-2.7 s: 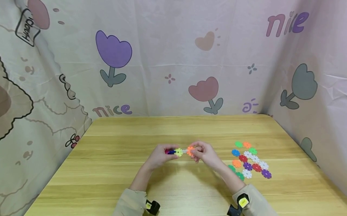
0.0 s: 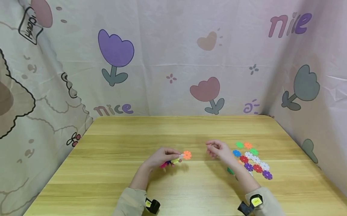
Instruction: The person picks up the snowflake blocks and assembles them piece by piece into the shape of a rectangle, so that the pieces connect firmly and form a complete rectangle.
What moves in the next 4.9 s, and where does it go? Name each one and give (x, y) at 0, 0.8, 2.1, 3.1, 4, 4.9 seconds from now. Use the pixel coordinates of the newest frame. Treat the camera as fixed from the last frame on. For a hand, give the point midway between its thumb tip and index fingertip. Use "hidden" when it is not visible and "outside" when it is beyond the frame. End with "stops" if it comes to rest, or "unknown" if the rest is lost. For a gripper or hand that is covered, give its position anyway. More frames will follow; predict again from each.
light green snowflake block: (240, 145) (240, 145) (239, 145) (226, 145) (199, 150) (193, 153)
right hand: (204, 147) (241, 143) (238, 147) (224, 144) (196, 150) (190, 153)

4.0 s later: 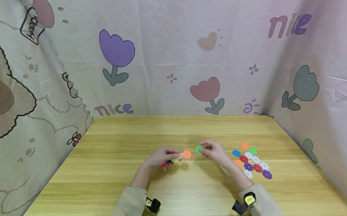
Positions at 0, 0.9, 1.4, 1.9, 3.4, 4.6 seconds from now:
light green snowflake block: (199, 149) (193, 152) (193, 153) stops
right hand: (196, 150) (190, 153) (189, 154) (188, 154) (189, 155) (234, 145)

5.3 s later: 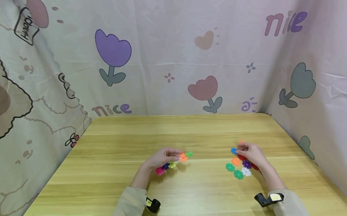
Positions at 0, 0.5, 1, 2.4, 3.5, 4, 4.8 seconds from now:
blue snowflake block: (234, 151) (235, 151) (235, 151) (201, 148) (195, 151) stops
right hand: (235, 150) (232, 152) (232, 152) (197, 149) (191, 152) stops

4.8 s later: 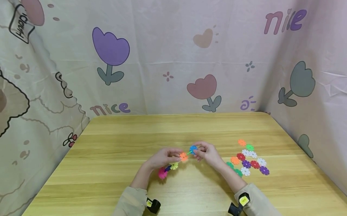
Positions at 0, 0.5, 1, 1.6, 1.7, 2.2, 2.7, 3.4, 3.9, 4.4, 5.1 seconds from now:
multicolored snowflake block chain: (173, 166) (178, 172) (172, 174) (172, 173) (172, 173) stops
orange snowflake block: (184, 157) (185, 160) (178, 162) (177, 161) (176, 160) (174, 158) stops
light green snowflake block: (189, 153) (189, 154) (181, 156) hidden hidden hidden hidden hidden hidden hidden hidden
blue snowflake block: (193, 149) (191, 149) (184, 150) (181, 148) (180, 148) (177, 146) (177, 146) (177, 146) (176, 145) stops
orange snowflake block: (235, 160) (235, 160) (235, 160) (235, 160) (235, 160) (235, 160) (235, 160) (236, 160) (228, 151) (209, 143) (187, 141)
left hand: (179, 157) (180, 158) (178, 151) (177, 150) (177, 150) (174, 148) (174, 148) (174, 148) stops
right hand: (190, 150) (188, 149) (183, 151) (184, 148) (187, 147) (212, 147) (231, 154) (233, 162) (225, 151) (206, 143) (184, 141)

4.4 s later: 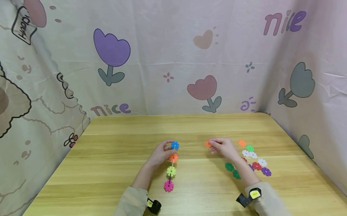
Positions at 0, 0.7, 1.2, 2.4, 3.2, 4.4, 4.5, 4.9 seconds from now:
orange snowflake block: (209, 144) (187, 142) (183, 144) (181, 146) (180, 146) (178, 147) stops
right hand: (206, 143) (184, 141) (180, 144) (178, 147) (177, 148) (192, 142) (198, 141) (223, 138)

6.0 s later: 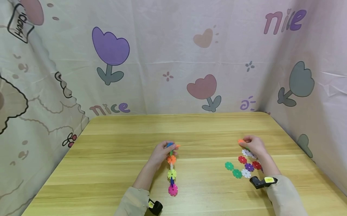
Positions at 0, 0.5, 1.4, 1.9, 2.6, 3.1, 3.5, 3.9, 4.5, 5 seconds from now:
orange snowflake block: (241, 142) (242, 141) (214, 135) (194, 143) (184, 146) (182, 146) stops
right hand: (240, 143) (239, 143) (211, 136) (190, 143) (181, 146) (178, 147) (177, 147) (179, 146) (199, 147) (217, 146)

